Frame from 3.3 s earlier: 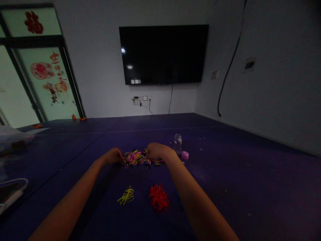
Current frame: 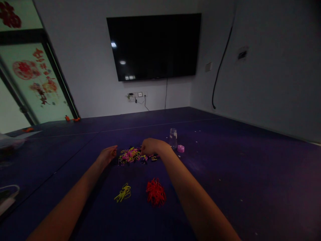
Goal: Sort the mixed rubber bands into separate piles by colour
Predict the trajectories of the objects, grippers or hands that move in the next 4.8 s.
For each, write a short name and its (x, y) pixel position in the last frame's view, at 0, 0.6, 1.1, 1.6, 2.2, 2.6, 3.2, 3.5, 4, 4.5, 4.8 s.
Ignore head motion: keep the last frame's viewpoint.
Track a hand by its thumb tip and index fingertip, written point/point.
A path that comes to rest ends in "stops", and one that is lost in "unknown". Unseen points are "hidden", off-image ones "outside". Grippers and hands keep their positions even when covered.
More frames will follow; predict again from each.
left hand: (116, 149)/(116, 147) (121, 153)/(121, 156) (123, 155)/(121, 158) (123, 155)/(121, 157) (125, 184)/(125, 188) (127, 172)/(129, 184) (119, 168)/(124, 173) (123, 159)/(125, 158) (120, 157)/(122, 158) (121, 158)/(124, 158) (126, 161)/(127, 162)
right hand: (142, 156)/(143, 155) (140, 157)/(143, 155) (141, 157)/(143, 155) (142, 155)/(144, 155) (143, 151)/(145, 153) (142, 153)/(144, 156) (148, 153)/(145, 154) (143, 153)/(141, 152) (145, 154)/(142, 154) (145, 154)/(140, 150) (146, 153)/(140, 147)

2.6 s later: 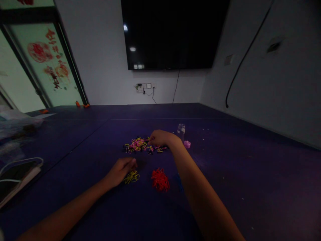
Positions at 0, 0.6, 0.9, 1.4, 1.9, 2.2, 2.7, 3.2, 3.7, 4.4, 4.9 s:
left hand: (135, 159)/(136, 170) (128, 155)/(131, 160) (131, 147)/(132, 147) (127, 145)/(130, 146) (129, 146)/(131, 147) (133, 149)/(134, 150) (129, 148)/(132, 148) (131, 150)/(132, 150) (129, 149)/(128, 151) (131, 147)/(134, 148) (134, 152)/(136, 153)
right hand: (149, 144)/(151, 146) (155, 144)/(151, 145) (150, 144)/(148, 143) (152, 146)/(148, 144) (151, 145)/(146, 141) (152, 144)/(147, 138) (149, 142)/(144, 139) (142, 146)/(137, 143) (134, 161)/(127, 162) (140, 150)/(133, 149) (145, 148)/(141, 146)

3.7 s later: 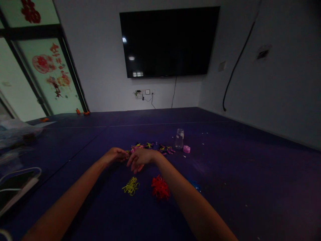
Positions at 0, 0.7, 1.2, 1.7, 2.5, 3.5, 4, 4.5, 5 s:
left hand: (128, 155)/(128, 158) (130, 154)/(133, 154) (134, 159)/(135, 160) (133, 159)/(134, 159) (131, 155)/(134, 155) (131, 157)/(137, 156) (129, 155)/(132, 156) (132, 161)/(136, 159) (131, 156)/(136, 156)
right hand: (134, 168)/(126, 169) (140, 157)/(133, 155) (145, 154)/(141, 152) unknown

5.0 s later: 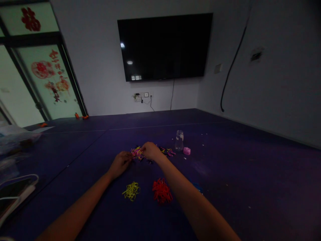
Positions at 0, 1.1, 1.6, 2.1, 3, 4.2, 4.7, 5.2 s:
yellow rubber band: hidden hidden hidden hidden (131, 153) (129, 181) hidden hidden
left hand: (131, 160)/(136, 160) (135, 160)/(138, 161) (136, 163)/(140, 163) (135, 161)/(138, 161) (131, 155)/(132, 157) (128, 186)/(129, 184) (112, 204)/(118, 190) (114, 209)/(119, 198)
right hand: (143, 154)/(139, 154) (147, 154)/(144, 152) (141, 161)/(137, 162) (142, 159)/(139, 160) (141, 154)/(138, 153) (151, 155)/(148, 153) (151, 151)/(149, 152) (150, 150)/(147, 150)

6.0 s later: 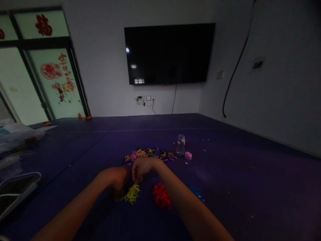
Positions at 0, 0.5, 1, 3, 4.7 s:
small bunch of yellow rubber bands: hidden hidden hidden (127, 157) (139, 152)
right hand: (137, 186)/(134, 185) (140, 187)/(137, 187) (141, 182)/(137, 181) (146, 154)/(144, 154) (138, 158)/(138, 158)

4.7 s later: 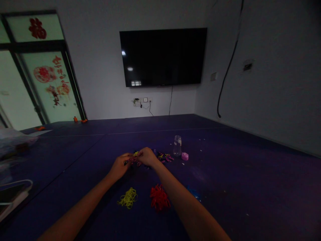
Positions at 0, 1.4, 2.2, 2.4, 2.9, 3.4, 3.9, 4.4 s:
small bunch of yellow rubber bands: (135, 155) (124, 157) (121, 153) (125, 153) (127, 153) (127, 153) (128, 152) (129, 154)
left hand: (135, 160)/(138, 160) (123, 162)/(126, 160) (121, 158)/(123, 155) (125, 159)/(125, 156) (127, 160)/(128, 157) (126, 160)/(129, 158) (128, 159)/(129, 156) (128, 159)/(131, 160)
right hand: (135, 160)/(135, 161) (147, 156)/(145, 156) (146, 157)/(144, 156) (146, 157)/(144, 156) (145, 157)/(144, 156) (145, 158)/(143, 157) stops

